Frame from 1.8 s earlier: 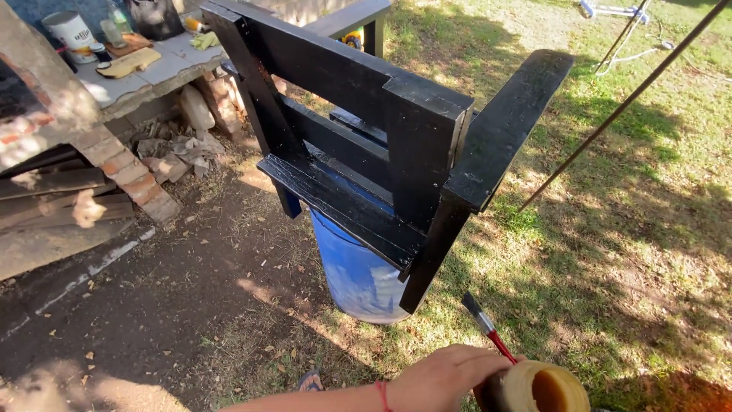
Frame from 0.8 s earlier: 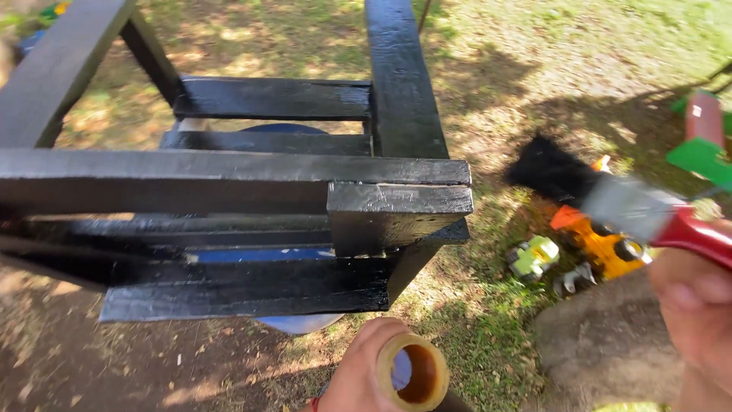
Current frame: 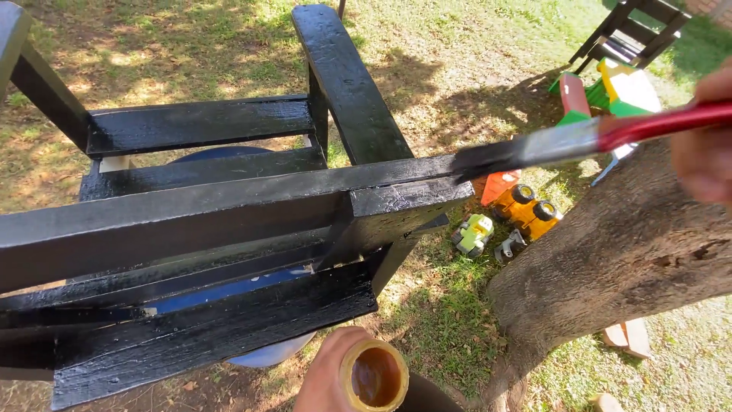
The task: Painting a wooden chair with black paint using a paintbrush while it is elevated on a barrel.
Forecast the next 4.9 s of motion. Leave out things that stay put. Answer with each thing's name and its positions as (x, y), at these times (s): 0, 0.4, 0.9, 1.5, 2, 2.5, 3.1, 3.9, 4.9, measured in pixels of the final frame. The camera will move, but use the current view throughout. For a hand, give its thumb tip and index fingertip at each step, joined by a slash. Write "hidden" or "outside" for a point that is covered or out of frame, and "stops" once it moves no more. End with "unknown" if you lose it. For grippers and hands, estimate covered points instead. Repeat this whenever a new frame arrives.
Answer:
red-handled paintbrush: (594, 156) (590, 142) (516, 128) (487, 125) (496, 93) (496, 156) (476, 85) (534, 84) (512, 115)
open jar of brown liquid: (373, 375) (364, 381) (362, 376) (357, 373) (354, 369) (360, 368) (368, 369) (378, 371) (357, 371)
left hand: (390, 399)/(375, 336) (382, 404)/(366, 340) (373, 383)/(363, 340) (372, 389)/(361, 337) (366, 386)/(360, 336) (373, 381)/(364, 335) (380, 392)/(370, 336) (393, 395)/(381, 337) (372, 388)/(362, 339)

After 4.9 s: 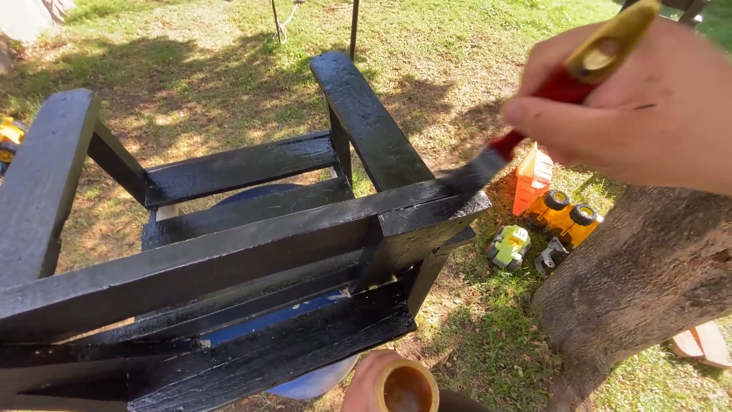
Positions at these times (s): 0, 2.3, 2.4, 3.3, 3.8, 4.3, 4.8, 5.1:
red-handled paintbrush: (526, 126) hidden (591, 178) (543, 263) (543, 263) (549, 266) (533, 252) (514, 245)
open jar of brown liquid: (405, 388) (414, 387) (419, 389) (504, 353) (560, 367) (575, 356) (577, 366) (577, 376)
left hand: (422, 403)/(406, 356) outside/(420, 358) outside/(426, 362) (532, 345)/(488, 329) (579, 350)/(536, 340) (594, 340)/(547, 329) (592, 347)/(547, 338) (590, 352)/(545, 350)

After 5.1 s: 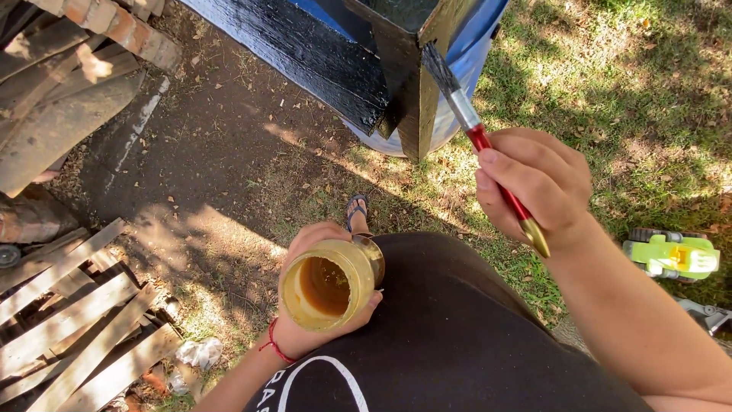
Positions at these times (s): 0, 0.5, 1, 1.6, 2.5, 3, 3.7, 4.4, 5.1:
red-handled paintbrush: (485, 149) (480, 169) (471, 193) (507, 236) (506, 267) (515, 269) (441, 151) (447, 78) (418, 152)
open jar of brown liquid: (331, 282) (336, 278) (329, 283) (325, 284) (363, 275) (350, 257) (302, 263) (282, 261) (279, 262)
left hand: (379, 297)/(349, 243) (382, 297)/(354, 242) (376, 300)/(345, 246) (377, 297)/(345, 243) (395, 297)/(374, 235) (378, 285)/(352, 225) (333, 289)/(301, 233) (319, 281)/(293, 228) (311, 287)/(283, 233)
right hand: (483, 169)/(483, 164) (481, 191)/(479, 185) (474, 216)/(460, 201) (492, 243)/(493, 246) (501, 257)/(498, 256) (507, 264)/(506, 268) (439, 144)/(431, 140) (439, 90)/(417, 102) (418, 153)/(404, 100)

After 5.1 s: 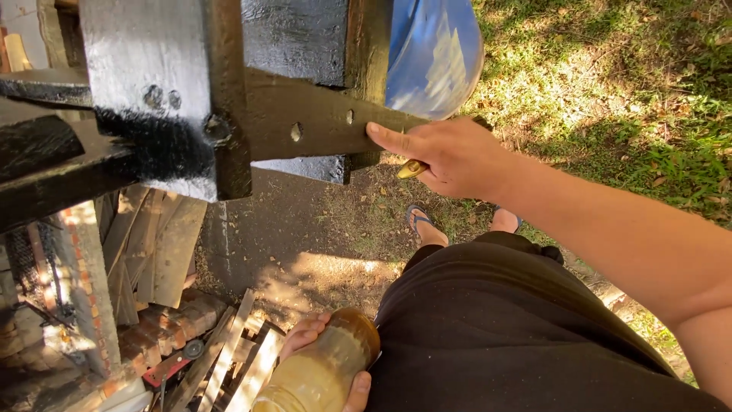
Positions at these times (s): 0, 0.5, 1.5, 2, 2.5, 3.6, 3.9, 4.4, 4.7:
red-handled paintbrush: (415, 167) (446, 167) (472, 166) (664, 203) (644, 280) (470, 289) (473, 252) (440, 211) (425, 191)
open jar of brown liquid: (320, 366) (320, 357) (319, 347) (316, 380) (270, 411) outside outside outside outside
left hand: (361, 376)/(314, 333) (335, 406)/(299, 339) (341, 389)/(289, 330) (370, 367)/(320, 329) (316, 402)/(268, 373) outside outside/(250, 408) outside outside
right hand: (419, 163)/(368, 130) (455, 168)/(424, 140) (479, 169)/(457, 150) (642, 189)/(651, 229) (636, 270)/(641, 273) (459, 291)/(458, 263) (463, 253)/(446, 222) (430, 200)/(412, 174) (416, 197)/(405, 170)

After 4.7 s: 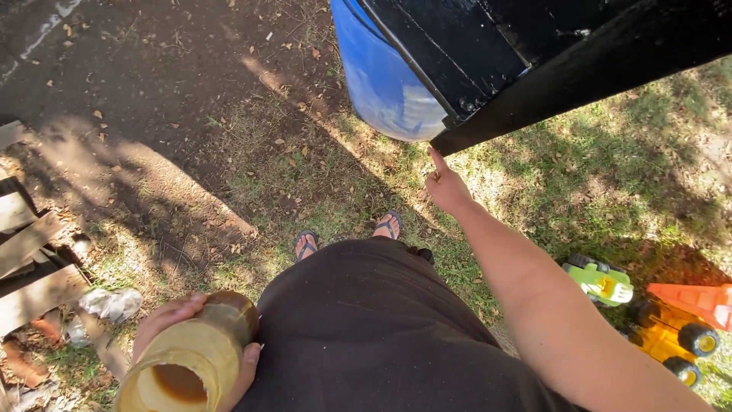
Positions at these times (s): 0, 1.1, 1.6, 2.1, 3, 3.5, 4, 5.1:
red-handled paintbrush: (436, 176) hidden hidden hidden (567, 255) (565, 316) (519, 374) (547, 372)
open jar of brown liquid: (189, 360) (280, 275) (269, 272) (310, 272) (314, 271) (245, 268) (219, 266) outside
left hand: (256, 349)/(189, 309) (321, 297)/(271, 239) (314, 300)/(265, 243) (351, 291)/(304, 237) (362, 293)/(336, 222) unknown
right hand: (430, 175)/(430, 148) (520, 168)/(518, 132) (494, 157)/(487, 122) (506, 159)/(493, 138) (560, 254)/(558, 250) (560, 314)/(561, 305) (510, 372)/(512, 365) (544, 370)/(540, 363)

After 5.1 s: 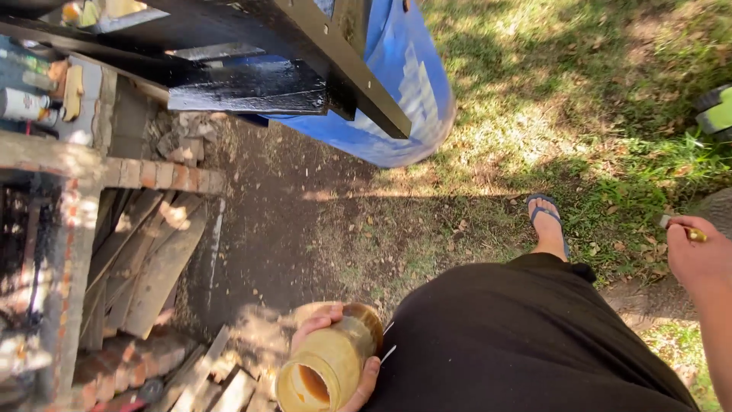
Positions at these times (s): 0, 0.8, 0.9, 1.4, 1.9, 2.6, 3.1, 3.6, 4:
red-handled paintbrush: (684, 229) (634, 97) (625, 101) (577, 91) (534, 84) (554, 38) (616, 48) (644, 44) (676, 51)
open jar of brown liquid: (329, 360) (453, 166) (454, 165) (454, 150) (446, 166) (449, 162) (459, 154) (462, 175) (457, 183)
left hand: (375, 360)/(330, 318) (499, 171)/(431, 150) (502, 170)/(433, 147) (496, 132)/(432, 137) (487, 138)/(419, 141) (489, 133)/(424, 134) (498, 124)/(429, 122) (511, 147)/(440, 140) (471, 172)/(445, 163)
right hand: (675, 229)/(670, 227) (628, 103)/(624, 102) (625, 107)/(613, 106) (581, 91)/(568, 107) (547, 88)/(540, 92) (548, 51)/(548, 49) (608, 57)/(606, 62) (629, 52)/(623, 51) (666, 58)/(659, 59)

